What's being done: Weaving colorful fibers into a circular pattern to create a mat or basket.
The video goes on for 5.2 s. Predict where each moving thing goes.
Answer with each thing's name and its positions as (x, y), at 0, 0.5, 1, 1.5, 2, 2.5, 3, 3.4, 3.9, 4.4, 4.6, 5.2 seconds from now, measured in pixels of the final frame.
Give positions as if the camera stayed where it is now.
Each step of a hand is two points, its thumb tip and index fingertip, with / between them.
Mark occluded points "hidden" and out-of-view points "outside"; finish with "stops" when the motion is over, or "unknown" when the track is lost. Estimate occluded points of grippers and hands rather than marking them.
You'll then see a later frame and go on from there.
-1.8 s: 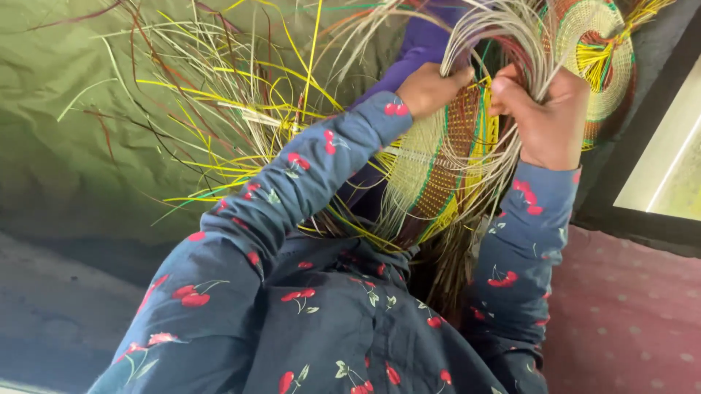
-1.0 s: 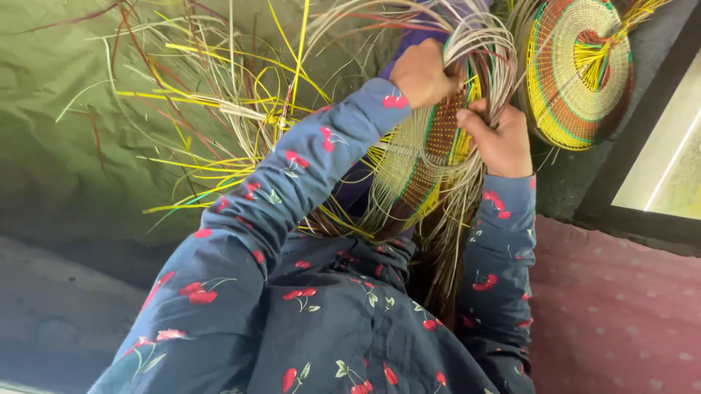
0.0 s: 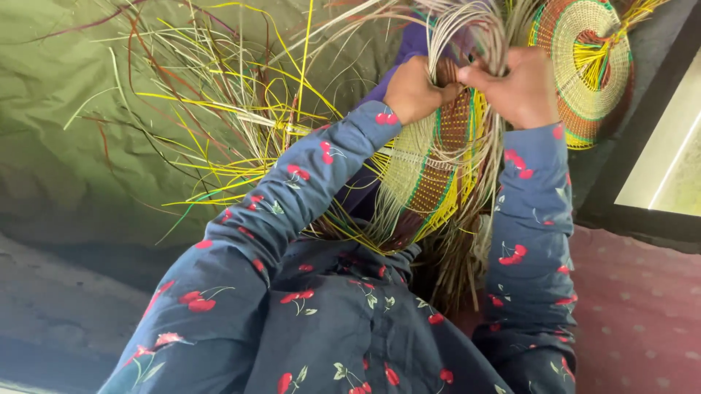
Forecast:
left hand: (458, 87)/(457, 83) (475, 73)/(444, 92) (461, 91)/(451, 86) (455, 79)/(449, 85) (465, 80)/(454, 88) (462, 85)/(449, 87) (462, 84)/(438, 85) (461, 82)/(452, 81) stops
right hand: (465, 67)/(488, 76) (479, 71)/(482, 68) (475, 70)/(475, 67) (469, 73)/(477, 72) (478, 103)/(483, 98) (472, 102)/(472, 116) (470, 51)/(470, 54) (468, 66)/(473, 59) (482, 65)/(491, 77) (482, 88)/(488, 88) (492, 83)/(503, 82) (475, 93)/(484, 92)

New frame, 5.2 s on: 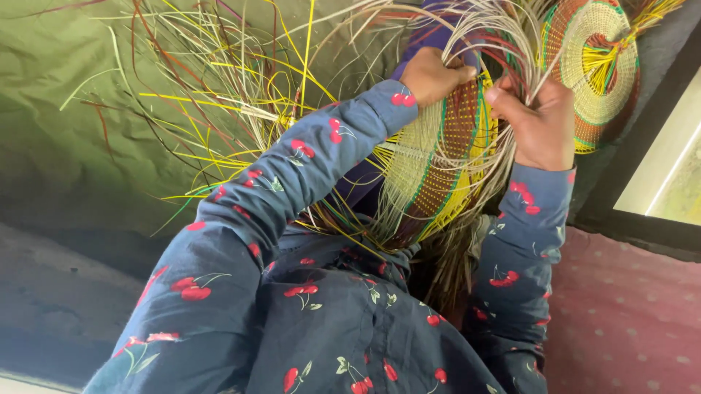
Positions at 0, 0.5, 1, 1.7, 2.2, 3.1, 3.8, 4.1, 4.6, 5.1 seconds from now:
left hand: (474, 74)/(464, 80) (475, 78)/(463, 88) (480, 81)/(457, 93) (473, 82)/(469, 81) (478, 78)/(470, 81) (481, 79)/(451, 88) (478, 84)/(460, 82) (478, 82)/(457, 87) (484, 75)/(465, 74) (483, 80)/(461, 80)
right hand: (488, 92)/(498, 91) (480, 113)/(488, 119) (488, 102)/(479, 104) (466, 119)/(489, 135) (499, 60)/(497, 55) (494, 89)/(500, 116) (485, 69)/(487, 80) (495, 67)/(499, 66) (488, 63)/(489, 58) (476, 98)/(490, 83)

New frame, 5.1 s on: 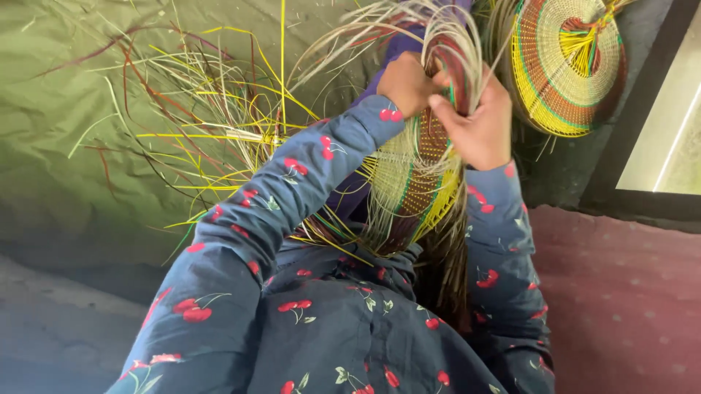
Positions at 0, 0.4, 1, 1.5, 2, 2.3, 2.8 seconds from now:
partly woven colorful fiber fan with loose strands: (414, 164) (416, 162) (417, 161) (401, 145) (417, 146) (422, 146) (411, 152)
left hand: (451, 80)/(431, 82) (449, 79)/(435, 81) (446, 88)/(425, 82) (438, 48)/(441, 30) (450, 97)/(460, 87) (506, 48)/(506, 46) (430, 59)/(418, 7)
right hand: (436, 98)/(446, 83) (467, 93)/(492, 72) (447, 73)/(449, 77) (442, 85)/(447, 76) (468, 127)/(469, 135) (487, 124)/(487, 115) (506, 116)/(510, 110)

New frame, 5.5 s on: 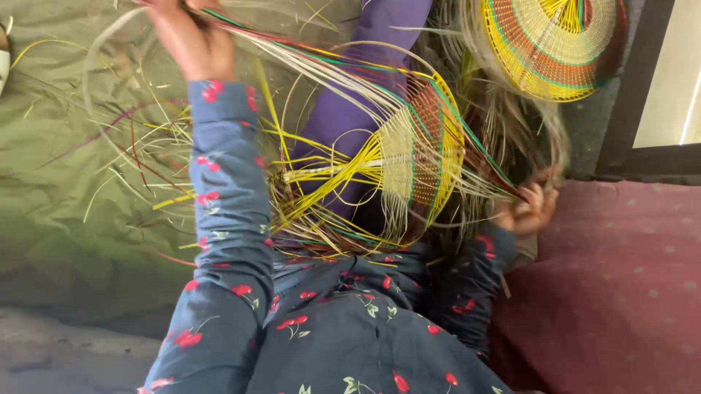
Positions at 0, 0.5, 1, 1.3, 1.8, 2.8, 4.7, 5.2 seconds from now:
partly woven colorful fiber fan with loose strands: (414, 156) (404, 150) (405, 150) (399, 154) (401, 163) (398, 154) outside outside
left hand: outside (227, 32)/(213, 45) (374, 151)/(355, 142) (356, 154)/(341, 152) (350, 152)/(345, 155) (348, 166)/(342, 166) unknown
right hand: (554, 192)/(558, 170) (566, 191)/(570, 186) (469, 69)/(463, 46) (428, 81)/(419, 69) (416, 85)/(419, 80) (416, 82)/(418, 56) (549, 46)/(589, 102) outside/(492, 7)

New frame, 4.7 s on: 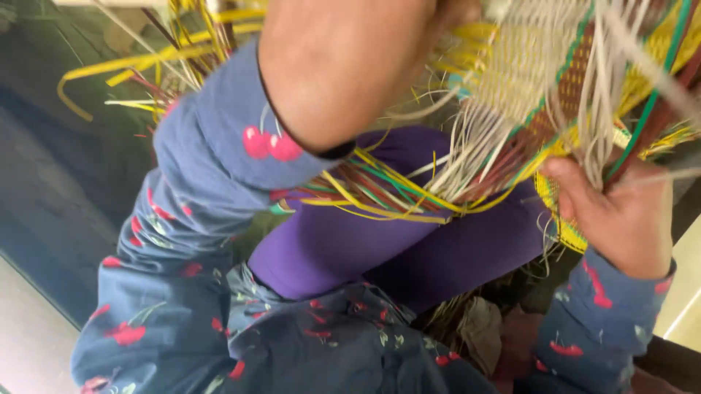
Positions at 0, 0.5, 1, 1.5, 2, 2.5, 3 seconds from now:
partly woven colorful fiber fan with loose strands: (537, 55) (521, 40) (460, 15) (412, 74) (352, 50) (303, 104) (315, 130)
right hand: (547, 162)/(562, 215) (541, 103)/(528, 128) (469, 98)/(476, 104) (418, 149)/(429, 163) (376, 114)/(386, 123) (344, 163)/(363, 168) (482, 119)/(475, 108)

